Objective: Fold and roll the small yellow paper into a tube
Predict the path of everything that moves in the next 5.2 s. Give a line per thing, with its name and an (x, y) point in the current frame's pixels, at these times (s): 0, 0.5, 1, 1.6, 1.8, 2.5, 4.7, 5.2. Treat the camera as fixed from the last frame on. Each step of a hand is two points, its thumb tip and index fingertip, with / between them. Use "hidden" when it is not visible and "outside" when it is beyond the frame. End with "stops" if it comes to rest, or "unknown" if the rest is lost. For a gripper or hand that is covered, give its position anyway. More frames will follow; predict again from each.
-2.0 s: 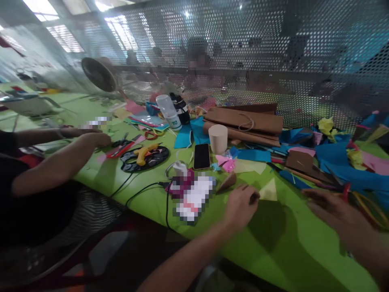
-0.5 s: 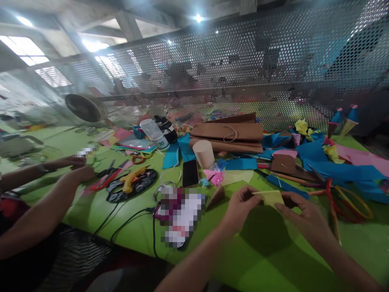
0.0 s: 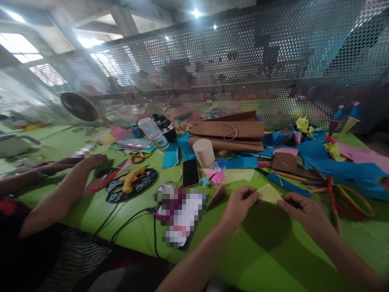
small yellow paper: (270, 194) (269, 193) (265, 190) (270, 193) (270, 193) (269, 192) (270, 228) (272, 228)
left hand: (262, 194)/(261, 198) (261, 191)/(260, 197) (258, 188)/(258, 196) (262, 195)/(265, 193) (264, 195)/(267, 193) (260, 193)/(261, 192) (272, 256)/(273, 226) (273, 256)/(274, 228)
right hand: (277, 202)/(280, 207) (278, 199)/(283, 209) (283, 196)/(280, 192) (281, 199)/(279, 191) (281, 195)/(281, 195) (280, 198)/(281, 197) (281, 174)/(277, 174) (269, 159)/(267, 162)

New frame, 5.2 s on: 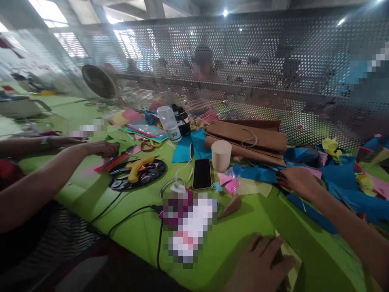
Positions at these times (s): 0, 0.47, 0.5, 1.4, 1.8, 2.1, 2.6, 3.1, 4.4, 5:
small yellow paper: (291, 260) (290, 258) (290, 260) (285, 254) (287, 253) (286, 251) (287, 253) (283, 247) (288, 256) (287, 255)
pale pen-like rolling stick: hidden (289, 181) (290, 181) (288, 260) (290, 267) (291, 270) (289, 268) (290, 260) (293, 272) (292, 273)
left hand: outside/(294, 260) outside/(294, 260) outside/(294, 260) (271, 266)/(278, 246) (274, 257)/(281, 255) (276, 258)/(285, 257) (274, 262)/(288, 262) (288, 270)/(284, 267) (283, 266)/(288, 266) (274, 271)/(284, 267)
right hand: (289, 176)/(286, 179) (303, 181)/(297, 181) (306, 183)/(299, 183) (302, 271)/(290, 259) outside/(288, 281) (298, 291)/(289, 285) (295, 283)/(293, 280) (294, 266)/(293, 268) (302, 284)/(292, 278) (301, 283)/(290, 273)

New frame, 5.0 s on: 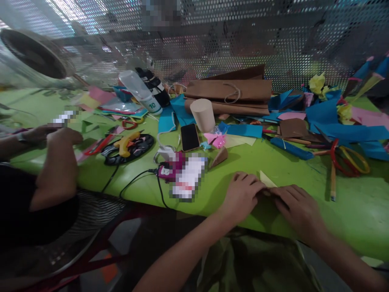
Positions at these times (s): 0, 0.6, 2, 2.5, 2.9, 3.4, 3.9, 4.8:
pale pen-like rolling stick: (270, 191) (269, 191) (271, 188) (271, 186) (271, 183) (270, 182) stops
left hand: (257, 193)/(265, 190) (257, 193)/(263, 190) (260, 187)/(262, 188) (260, 186)/(263, 185) (262, 187)/(263, 186) (259, 182)/(262, 182) (257, 180)/(263, 176) (256, 181)/(262, 178)
right hand: (276, 196)/(268, 192) (274, 196)/(268, 193) (280, 192)/(270, 189) (277, 188)/(271, 187) (279, 186)/(271, 187) (279, 187)/(270, 186) (275, 184)/(271, 186) (275, 185)/(270, 186)

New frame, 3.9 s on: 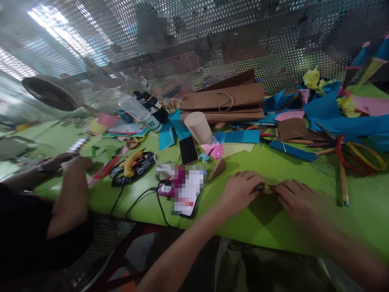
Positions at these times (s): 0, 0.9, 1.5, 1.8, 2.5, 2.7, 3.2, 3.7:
small yellow paper: (267, 189) (267, 189) (271, 184) (272, 185) (282, 183) (282, 185) (275, 184) (273, 189)
pale pen-like rolling stick: (272, 188) (272, 188) (276, 185) (276, 185) (297, 179) (299, 181) (288, 182) (283, 190)
left hand: (259, 189)/(265, 184) (259, 190)/(265, 185) (262, 186)/(264, 184) (264, 187)/(266, 184) (282, 188)/(272, 191) (284, 192)/(272, 190) (280, 190)/(267, 192) (282, 196)/(267, 197)
right hand: (279, 191)/(275, 194) (279, 192)/(274, 193) (280, 189)/(274, 183) (282, 187)/(278, 190) (294, 183)/(288, 175) (291, 183)/(288, 182) (296, 184)/(289, 173) (294, 190)/(287, 191)

